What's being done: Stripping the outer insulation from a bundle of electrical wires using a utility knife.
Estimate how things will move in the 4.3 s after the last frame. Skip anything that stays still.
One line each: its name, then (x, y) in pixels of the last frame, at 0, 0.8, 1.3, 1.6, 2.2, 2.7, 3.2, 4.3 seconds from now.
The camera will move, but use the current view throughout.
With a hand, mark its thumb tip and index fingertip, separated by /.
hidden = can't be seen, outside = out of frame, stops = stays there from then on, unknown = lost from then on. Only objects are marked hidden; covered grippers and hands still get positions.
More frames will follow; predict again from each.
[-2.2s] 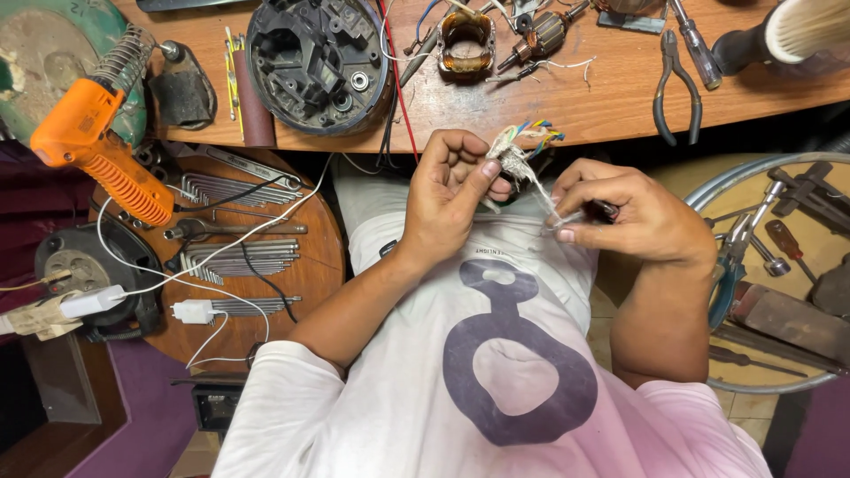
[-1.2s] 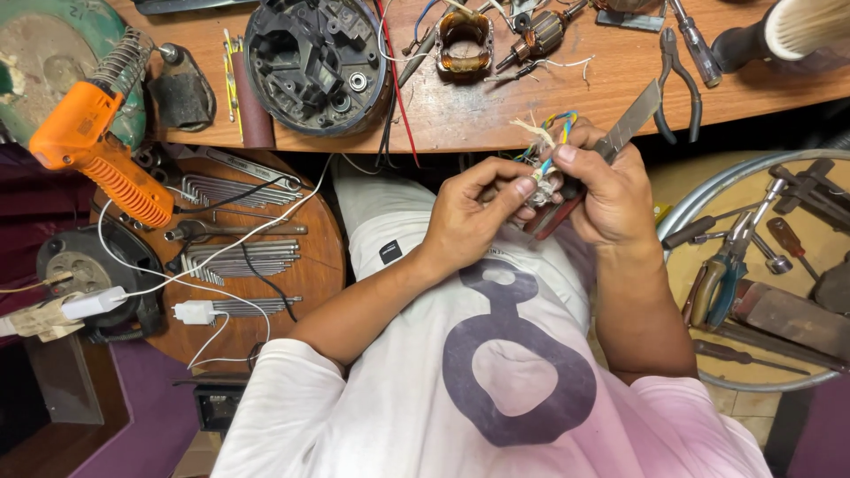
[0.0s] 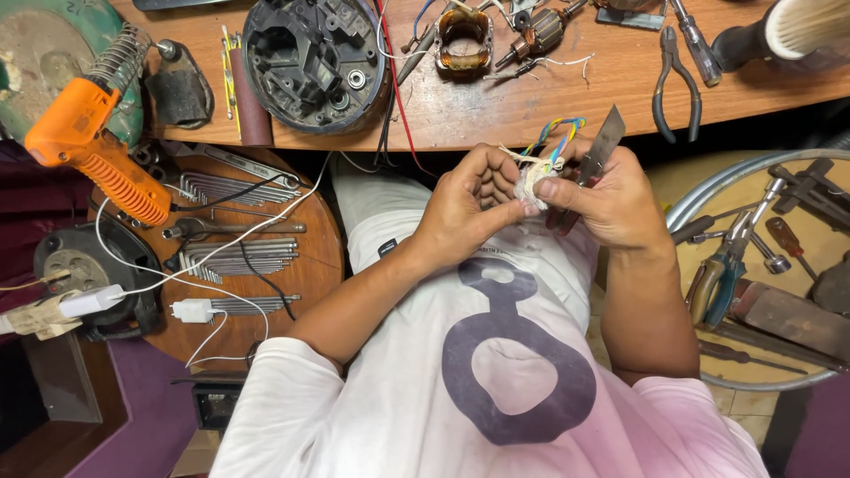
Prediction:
cable with colored wires and frayed white fibers: (539, 174) (526, 156) (561, 179) (557, 178) (564, 183) (554, 183) (533, 155) (532, 160)
red-handled utility knife: (588, 170) (611, 174) (605, 169) (594, 169) (604, 164) (587, 167) (606, 160) (593, 172)
left hand: (530, 206)/(516, 175) (498, 173)/(504, 151) (484, 173)/(497, 155) (534, 210)/(546, 203) (525, 189)/(524, 174) (538, 205)/(540, 177) (506, 176)/(508, 173) (528, 186)/(531, 152)
right hand: (542, 186)/(548, 182) (559, 177)/(552, 163) (583, 139)/(572, 160) (573, 133)/(561, 154) (578, 153)/(565, 169) (559, 153)/(547, 171) (558, 169)/(557, 143) (544, 179)/(546, 173)

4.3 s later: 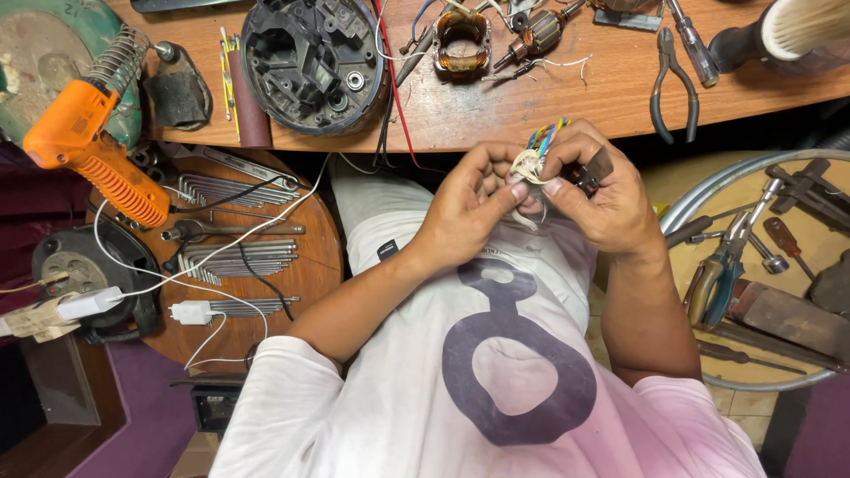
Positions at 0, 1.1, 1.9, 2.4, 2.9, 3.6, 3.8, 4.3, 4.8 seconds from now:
cable with colored wires and frayed white fibers: (530, 162) (517, 153) (543, 174) (537, 180) (536, 178) (547, 185) (545, 181) (548, 177) (543, 161)
red-handled utility knife: (591, 174) (600, 164) (592, 165) (586, 166) (592, 166) (602, 166) (604, 164) (600, 155) (596, 135)
left hand: (526, 188)/(530, 154) (506, 179)/(489, 143) (524, 189)/(526, 167) (528, 192)/(534, 185) (520, 186)/(525, 187) (530, 195)/(540, 167) (551, 190)/(550, 171) (539, 199)/(552, 159) (529, 199)/(538, 159)
right hand: (542, 181)/(544, 175) (558, 154)/(542, 154) (547, 140)/(543, 150) (551, 145)/(547, 155) (568, 146)/(552, 152) (575, 144)/(568, 162) (570, 143)/(564, 157) (582, 118)/(571, 140) (575, 105)/(561, 127)

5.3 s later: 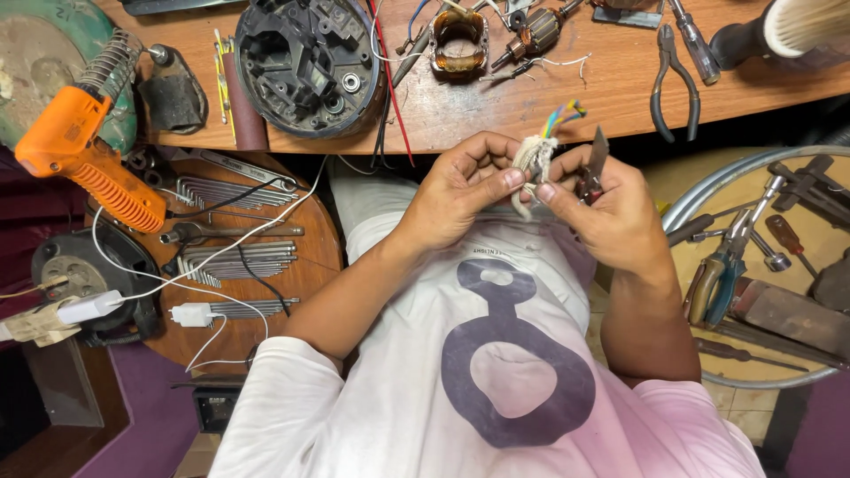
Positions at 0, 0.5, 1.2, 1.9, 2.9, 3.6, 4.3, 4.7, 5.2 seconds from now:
cable with colored wires and frayed white fibers: (538, 151) (524, 148) (505, 147) (495, 131) (533, 142) (517, 144) (511, 162) (510, 158) (505, 150)
red-handled utility knife: (591, 179) (566, 197) (615, 207) (591, 203) (527, 180) (525, 193) (537, 214) (539, 212) (525, 194)
left hand: (525, 177)/(529, 153) (517, 179)/(520, 162) (470, 138)/(464, 129) (512, 171)/(522, 159) (514, 192)/(527, 179) (520, 188)/(522, 176) (516, 193)/(523, 187) (516, 190)/(518, 181) (512, 185)/(515, 163)
right hand: (539, 191)/(548, 179) (584, 188)/(567, 162) (557, 197)/(558, 194) (618, 189)/(590, 154) (539, 198)/(540, 157) (536, 208)/(534, 168) (550, 189)/(536, 178) (552, 183)/(535, 173) (530, 200)/(526, 164)

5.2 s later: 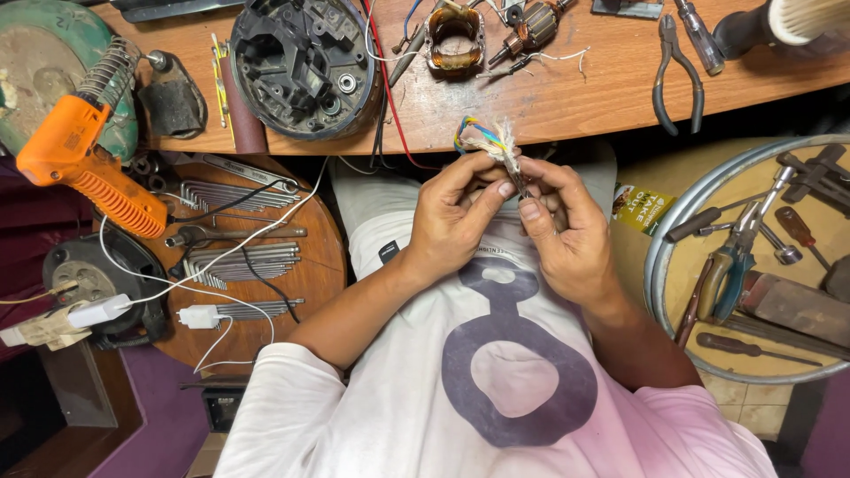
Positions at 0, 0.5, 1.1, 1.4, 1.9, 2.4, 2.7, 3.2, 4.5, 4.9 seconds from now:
cable with colored wires and frayed white fibers: (502, 149) (511, 160) (512, 152) (515, 152) (517, 163) (526, 163) (519, 165) (528, 159) (491, 148) (516, 158)
red-handled utility knife: (523, 193) (530, 190) (543, 208) (525, 197) (545, 205) (581, 180) (579, 182) (580, 177) (598, 160) (571, 174)
left hand: (509, 184)/(513, 162) (514, 193)/(523, 180) (507, 187)/(518, 162) (506, 185)/(517, 160) (511, 193)/(521, 179) (512, 193)/(528, 176) (525, 194)/(521, 188) (527, 190)/(525, 171) (499, 172)/(483, 158) (500, 167)/(507, 169)
right hand: (528, 199)/(524, 162) (534, 196)/(536, 167) (550, 188)/(536, 159) (536, 197)/(536, 156) (558, 180)/(538, 170) (539, 179)/(546, 159) (533, 185)/(535, 184) (542, 164)/(540, 167) (591, 157)/(594, 121) (527, 170)/(532, 164)

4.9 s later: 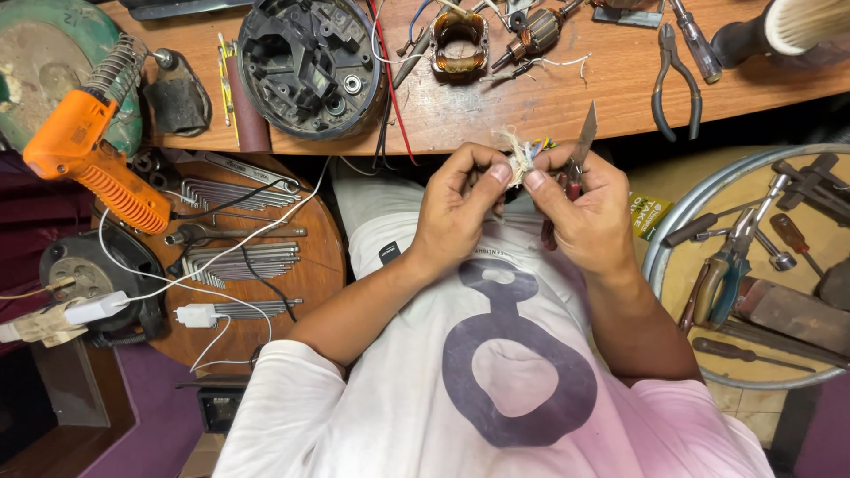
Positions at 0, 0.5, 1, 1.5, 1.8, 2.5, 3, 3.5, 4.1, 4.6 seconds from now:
cable with colored wires and frayed white fibers: (519, 159) (497, 153) (527, 165) (523, 161) (530, 171) (539, 163) (549, 163) (524, 155) (513, 147) (526, 143)
red-handled utility knife: (572, 177) (541, 178) (568, 167) (582, 165) (582, 168) (600, 160) (607, 159) (587, 161) (578, 194) (607, 194)
left hand: (503, 169)/(510, 171) (481, 153)/(484, 156) (507, 178)/(505, 173) (498, 162)/(503, 163) (521, 190)/(500, 141) (476, 156)/(490, 147) (509, 191)/(508, 164) (523, 175)/(525, 177) (517, 167)/(514, 169) (510, 172)/(511, 160)
right hand: (529, 172)/(534, 166) (511, 194)/(510, 186) (530, 154)/(526, 152) (561, 146)/(551, 135) (558, 148)/(546, 135) (583, 131)/(574, 121) (594, 124)/(584, 116) (530, 162)/(544, 154) (522, 208)/(528, 176) (550, 202)/(551, 193)

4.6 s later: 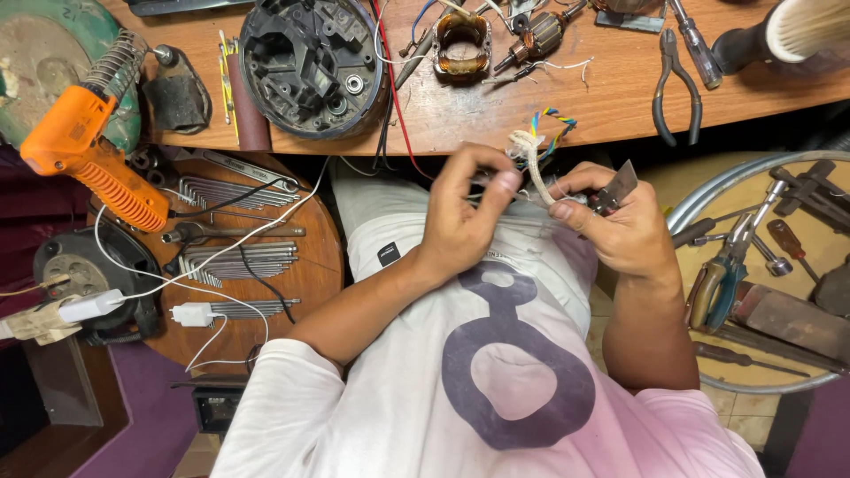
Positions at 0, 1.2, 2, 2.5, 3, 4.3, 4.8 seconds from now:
cable with colored wires and frayed white fibers: (527, 146) (478, 124) (486, 132) (488, 130) (503, 140) stops
red-handled utility knife: (607, 198) (536, 198) (524, 216) (522, 216) (537, 205) (522, 203) (543, 204)
left hand: (512, 175)/(512, 163) (495, 165)/(512, 149) (508, 179)/(512, 152) (504, 183)/(504, 144) (509, 186)/(516, 156) (512, 182)/(519, 141) (511, 189)/(518, 157)
right hand: (551, 205)/(551, 196) (548, 197)/(542, 157) (535, 196)/(520, 157) (531, 197)/(519, 162) (553, 185)/(536, 164) (535, 193)/(530, 160) (554, 180)/(531, 164)

